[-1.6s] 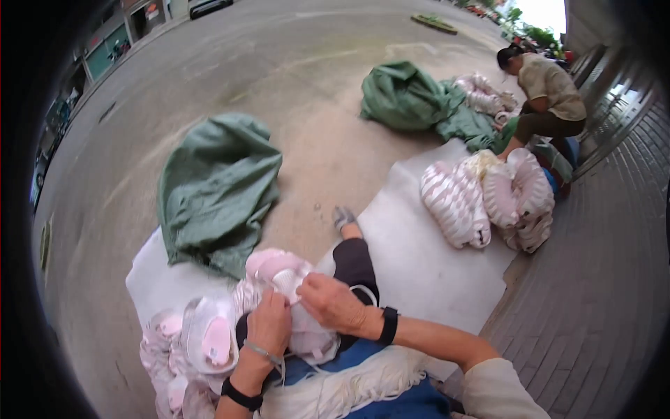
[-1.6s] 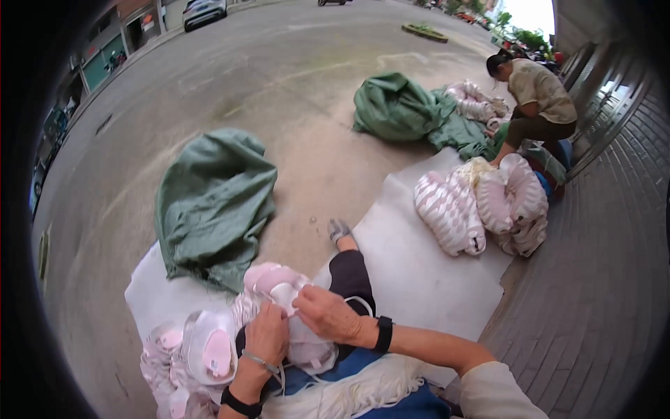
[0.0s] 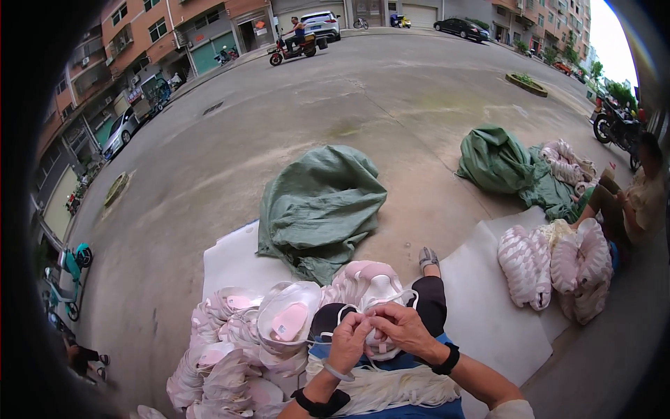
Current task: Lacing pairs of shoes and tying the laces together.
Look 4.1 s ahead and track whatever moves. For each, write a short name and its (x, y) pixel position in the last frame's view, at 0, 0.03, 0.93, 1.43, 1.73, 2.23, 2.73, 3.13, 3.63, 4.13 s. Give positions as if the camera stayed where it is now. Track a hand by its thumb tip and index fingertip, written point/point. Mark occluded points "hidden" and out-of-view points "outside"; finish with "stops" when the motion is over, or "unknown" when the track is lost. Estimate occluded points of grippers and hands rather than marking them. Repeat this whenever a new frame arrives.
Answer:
white shoelace: (368, 317) (369, 317) (375, 320) (291, 320) (247, 330) (299, 328) (360, 316) (374, 326) (376, 306) (379, 300)
left hand: (367, 320)/(370, 321) (368, 321)/(371, 321) (377, 329)/(377, 326) (192, 312)/(205, 311) (87, 340)/(89, 347) (175, 334)/(182, 328) (383, 331)/(386, 325) (363, 330)/(369, 329) (188, 330)/(197, 326) (357, 305)/(358, 297)
right hand: (371, 321)/(366, 318) (372, 322)/(367, 318) (379, 316)/(374, 313) (407, 327)/(412, 326) (403, 357)/(409, 344) (406, 346)/(411, 339) (384, 330)/(385, 313) (440, 296)/(425, 306) (575, 264)/(577, 250) (394, 304)/(398, 299)

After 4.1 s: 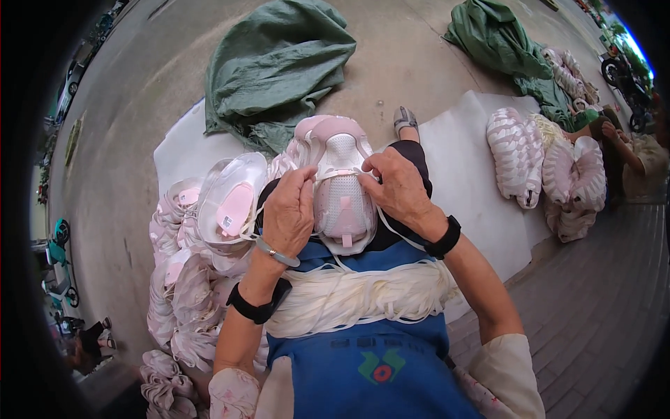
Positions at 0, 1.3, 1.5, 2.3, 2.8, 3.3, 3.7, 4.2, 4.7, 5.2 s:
left hand: (309, 181)/(311, 170) (319, 182)/(316, 183) (314, 177)/(312, 177) (315, 190)/(315, 195) (315, 175)/(313, 177) (317, 170)/(313, 169) (322, 170)/(317, 171) (328, 187)/(326, 164) (321, 184)/(322, 169) (328, 175)/(328, 161)
right hand: (363, 178)/(369, 172) (381, 183)/(378, 177) (383, 178)/(375, 164) (374, 184)/(377, 179) (372, 176)/(376, 173) (369, 170)/(374, 170) (369, 169)/(374, 171) (365, 179)/(377, 168) (357, 194)/(369, 182) (360, 184)/(372, 181)

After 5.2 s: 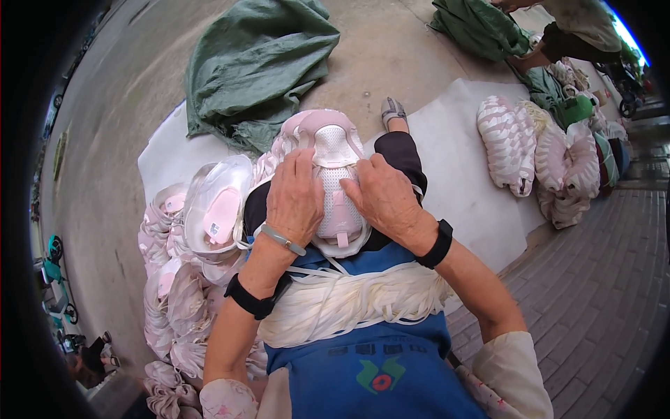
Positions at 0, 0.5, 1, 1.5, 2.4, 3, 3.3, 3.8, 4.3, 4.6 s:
white shoelace: (336, 164) (349, 167) (355, 162) (346, 168) (339, 176) (355, 167) (354, 163) (357, 165) (353, 166) (349, 167)
left hand: (314, 175)/(314, 159) (345, 171)/(336, 166) (345, 168)/(334, 168) (333, 172)/(327, 171) (339, 178)/(329, 172) (347, 173)/(338, 176) (345, 167)/(334, 170) (342, 171)/(333, 168) stops
right hand: (350, 182)/(363, 177) (362, 184)/(368, 173) (362, 172)/(368, 169) (352, 161)/(358, 169) (352, 188)/(353, 181) (367, 180)/(368, 170) (363, 171)/(366, 166) (365, 160)/(360, 170) (358, 171)/(366, 169) (354, 182)/(360, 175)

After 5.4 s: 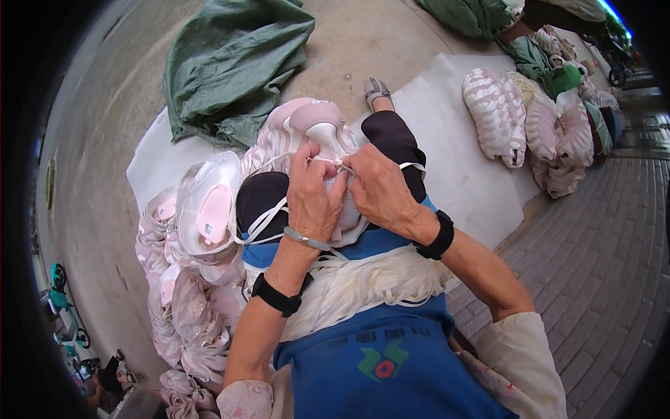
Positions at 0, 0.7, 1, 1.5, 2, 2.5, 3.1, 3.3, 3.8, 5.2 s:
white shoelace: (337, 162) (317, 156) (335, 162) (310, 158) (348, 152) (346, 214) (362, 203) (371, 201) (338, 202) (323, 181)
left hand: (341, 173)/(330, 167) (317, 178)/(308, 157) (307, 181)/(297, 150) (297, 169)/(298, 146) (288, 168)/(290, 158) (318, 179)/(351, 199) (428, 336)/(434, 330) (327, 243)/(334, 240) (315, 160)/(310, 159) (209, 163)/(213, 154)
right hand: (355, 179)/(352, 170) (331, 169)/(334, 165) (308, 254)/(312, 246) (314, 169)/(321, 160) (293, 172)/(298, 166) (351, 413)/(355, 400) (368, 205)/(352, 223) (403, 235)/(400, 256) (334, 255)/(340, 261) (474, 208)/(460, 222)

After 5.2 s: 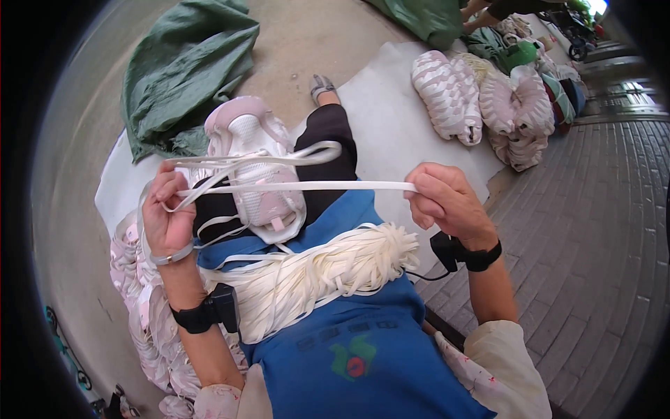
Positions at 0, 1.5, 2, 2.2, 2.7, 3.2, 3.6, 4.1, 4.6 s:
white shoelace: (256, 173) (143, 209) (165, 214) (175, 240) (228, 252) (281, 211) (273, 193) (277, 192) (267, 203)
left hand: (159, 172)/(162, 163) (73, 210)/(69, 192) (89, 200)/(92, 193) (97, 207)/(101, 202) (212, 338)/(229, 344) (333, 327)/(332, 333) (289, 263)/(304, 267) (285, 194)/(273, 189) (257, 197)/(276, 198)
right hand: (416, 180)/(404, 198) (232, 216)/(212, 205) (289, 229)/(298, 257) (322, 271)/(331, 287) (321, 280)/(309, 266) (275, 222)/(285, 234) (286, 221)/(290, 230) (289, 229)/(305, 227) (292, 251)/(305, 244)

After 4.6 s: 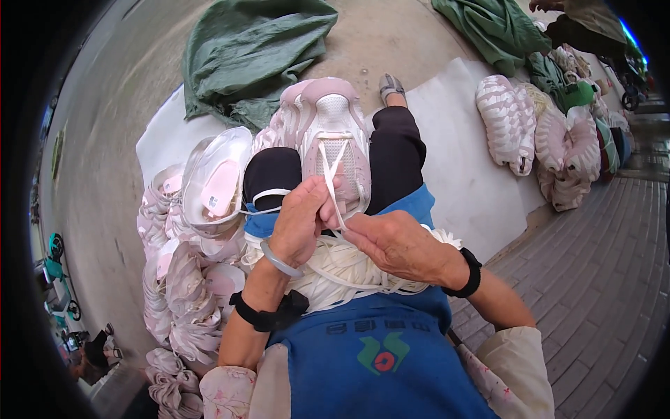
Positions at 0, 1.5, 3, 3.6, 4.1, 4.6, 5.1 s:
white shoelace: (332, 186) (323, 149) (334, 144) stops
left hand: (323, 179)/(339, 184) (102, 278)/(103, 272) (269, 151)/(269, 135) (295, 156)/(293, 158) (303, 144)/(304, 153) (308, 148)/(302, 150) (312, 143)/(306, 148)
right hand: (349, 237)/(362, 233) (602, 149)/(597, 142) (388, 154)/(392, 153) (374, 143)/(375, 141) (370, 146)/(373, 144) (362, 143)/(368, 148) (356, 158)/(371, 143)

